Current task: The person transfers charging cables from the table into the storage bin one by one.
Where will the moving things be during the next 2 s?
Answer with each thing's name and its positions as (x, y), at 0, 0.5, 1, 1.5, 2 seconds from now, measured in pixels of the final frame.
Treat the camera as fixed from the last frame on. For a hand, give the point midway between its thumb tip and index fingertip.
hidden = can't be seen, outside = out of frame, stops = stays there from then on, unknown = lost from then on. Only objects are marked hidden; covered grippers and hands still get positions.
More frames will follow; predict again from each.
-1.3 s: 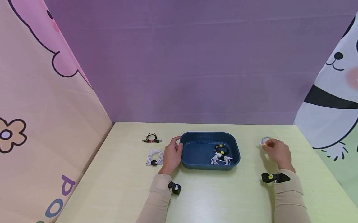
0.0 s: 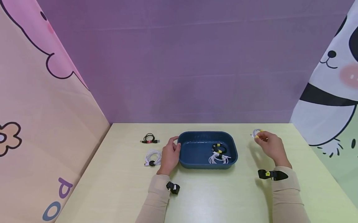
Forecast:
small coiled white cable with yellow ties: (257, 134) (254, 132) (250, 131) (247, 130) (242, 130)
right hand: (248, 137) (247, 134) (244, 133) (241, 132) (236, 132)

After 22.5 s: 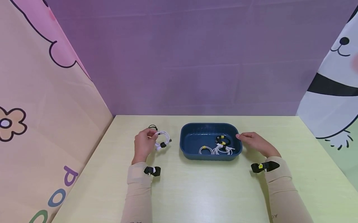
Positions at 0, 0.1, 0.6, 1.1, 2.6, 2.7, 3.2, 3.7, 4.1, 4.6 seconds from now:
coiled white cable with black strap: (162, 139) (162, 140) (163, 139) (163, 139) (166, 135) (166, 134) (165, 130) (168, 129) (170, 129) (173, 129)
left hand: (153, 133) (153, 133) (154, 133) (154, 133) (157, 129) (156, 128) (155, 124) (157, 123) (159, 123) (163, 122)

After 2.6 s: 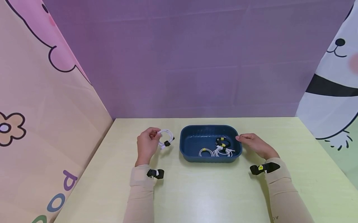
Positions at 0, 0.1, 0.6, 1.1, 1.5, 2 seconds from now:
coiled white cable with black strap: (166, 138) (166, 137) (165, 133) (167, 131) (169, 131) (173, 131)
left hand: (156, 132) (156, 131) (155, 127) (156, 126) (158, 126) (162, 125)

